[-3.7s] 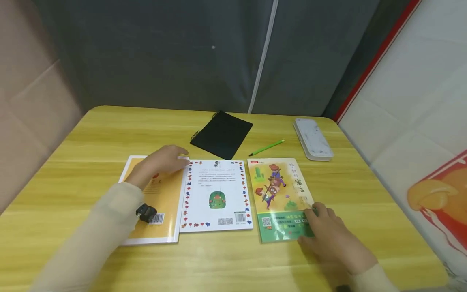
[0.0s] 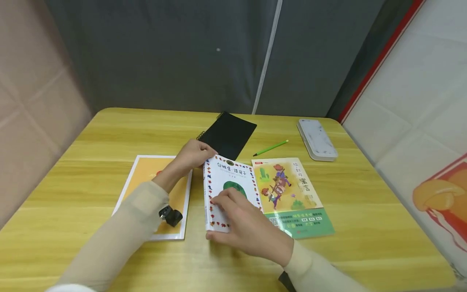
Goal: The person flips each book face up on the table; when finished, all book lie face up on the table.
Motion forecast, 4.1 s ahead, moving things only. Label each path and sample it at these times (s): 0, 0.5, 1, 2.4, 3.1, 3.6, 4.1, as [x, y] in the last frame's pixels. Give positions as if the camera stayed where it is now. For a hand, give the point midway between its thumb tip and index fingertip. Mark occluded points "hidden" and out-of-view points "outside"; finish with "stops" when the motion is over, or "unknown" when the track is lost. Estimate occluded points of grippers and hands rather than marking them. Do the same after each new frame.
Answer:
left hand: [215, 154] [207, 159] [206, 162] [139, 157] [139, 161] [137, 159] [133, 150]
right hand: [210, 221] [259, 220] [259, 218] [225, 208] [184, 225] stops

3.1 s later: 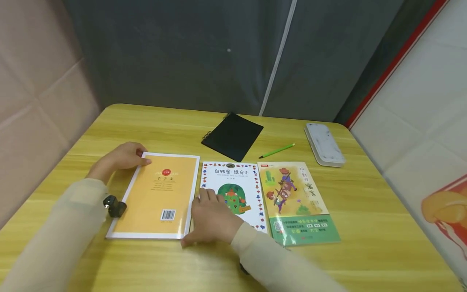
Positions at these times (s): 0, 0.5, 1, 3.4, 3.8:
orange book with illustrated purple front: [159, 194] [158, 194] [157, 190] [169, 179] hidden
left hand: [145, 158] [144, 156] [140, 147] [156, 136] unknown
right hand: [187, 225] [187, 225] [188, 228] [137, 213] unknown

